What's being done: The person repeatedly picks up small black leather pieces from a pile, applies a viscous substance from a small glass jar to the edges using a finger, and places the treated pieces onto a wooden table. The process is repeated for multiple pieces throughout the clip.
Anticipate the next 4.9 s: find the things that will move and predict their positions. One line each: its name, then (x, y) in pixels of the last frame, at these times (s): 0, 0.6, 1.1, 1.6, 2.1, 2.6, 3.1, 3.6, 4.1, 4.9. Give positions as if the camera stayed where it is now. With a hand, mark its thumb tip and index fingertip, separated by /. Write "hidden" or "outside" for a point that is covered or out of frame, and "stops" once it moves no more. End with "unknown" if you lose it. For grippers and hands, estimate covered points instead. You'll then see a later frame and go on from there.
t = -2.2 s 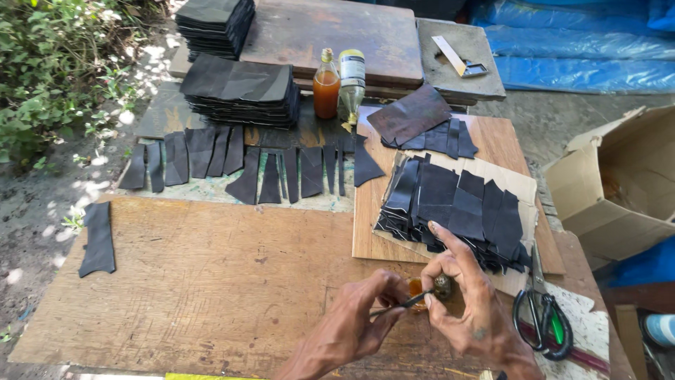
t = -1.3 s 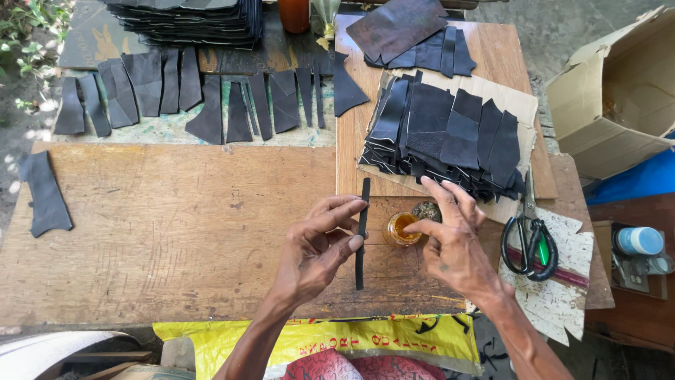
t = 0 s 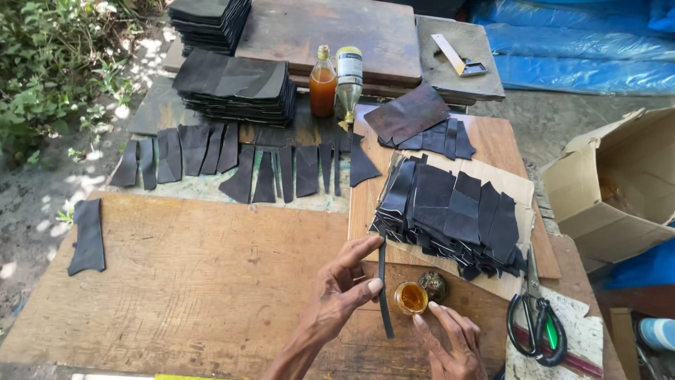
thin black leather strip: (382, 287) (406, 298) (406, 297) (410, 299) (411, 301) (409, 290) (409, 289) (404, 275) (403, 269) (377, 261)
left hand: (381, 285)/(378, 242) (404, 305)/(405, 250) (406, 300)/(406, 246) (409, 305)/(411, 249) (408, 305)/(409, 249) (409, 300)/(406, 242) (410, 296)/(407, 237) (409, 289)/(399, 220) (406, 286)/(397, 217) (380, 270)/(364, 219)
right hand: (433, 342)/(418, 323) (419, 296)/(423, 249) (422, 293)/(415, 262) (435, 281)/(423, 246) (443, 279)/(425, 247) (436, 299)/(415, 271) (427, 289)/(414, 273) (437, 308)/(429, 269) (418, 302)/(411, 254) (450, 336)/(424, 315)

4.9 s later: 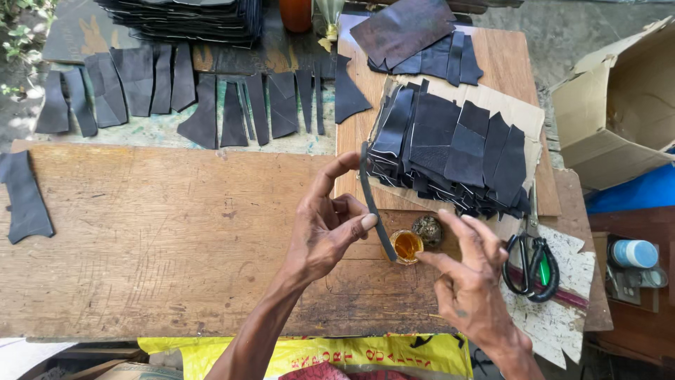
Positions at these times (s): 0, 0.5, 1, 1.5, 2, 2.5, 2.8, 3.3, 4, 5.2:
thin black leather strip: (371, 206) (376, 214) (380, 218) (381, 210) (414, 234) (407, 229) (405, 223) (409, 228) (377, 203) (369, 200)
left hand: (375, 217)/(355, 156) (378, 224)/(365, 161) (384, 230)/(370, 159) (381, 225)/(366, 152) (418, 254)/(408, 166) (412, 247)/(401, 159) (409, 244)/(395, 156) (412, 247)/(402, 158) (387, 232)/(357, 144) (376, 224)/(350, 143)
right hand: (446, 276)/(420, 257) (425, 269)/(408, 246) (414, 261)/(416, 252) (439, 279)/(416, 280) (434, 232)/(431, 188) (430, 256)/(417, 221) (438, 264)/(422, 231) (435, 261)/(416, 211) (448, 255)/(437, 241) (416, 264)/(411, 253)

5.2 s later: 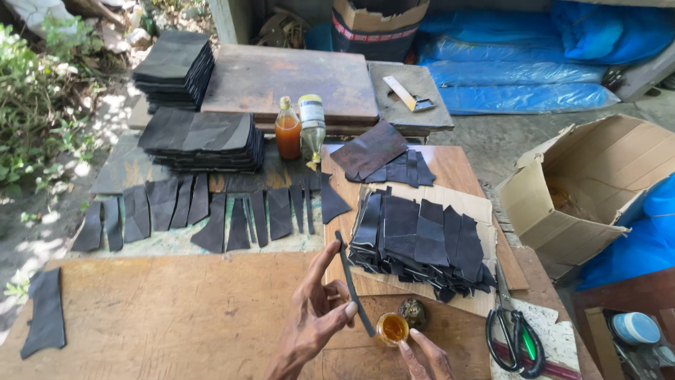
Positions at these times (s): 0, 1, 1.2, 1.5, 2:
thin black leather strip: (350, 286) (367, 274) stops
left hand: (356, 306)/(333, 241) (370, 298)/(345, 224) stops
right hand: (411, 357)/(402, 343) (412, 346)/(410, 290) (386, 339)/(382, 279) (386, 337)/(379, 289) (376, 327)/(381, 294)

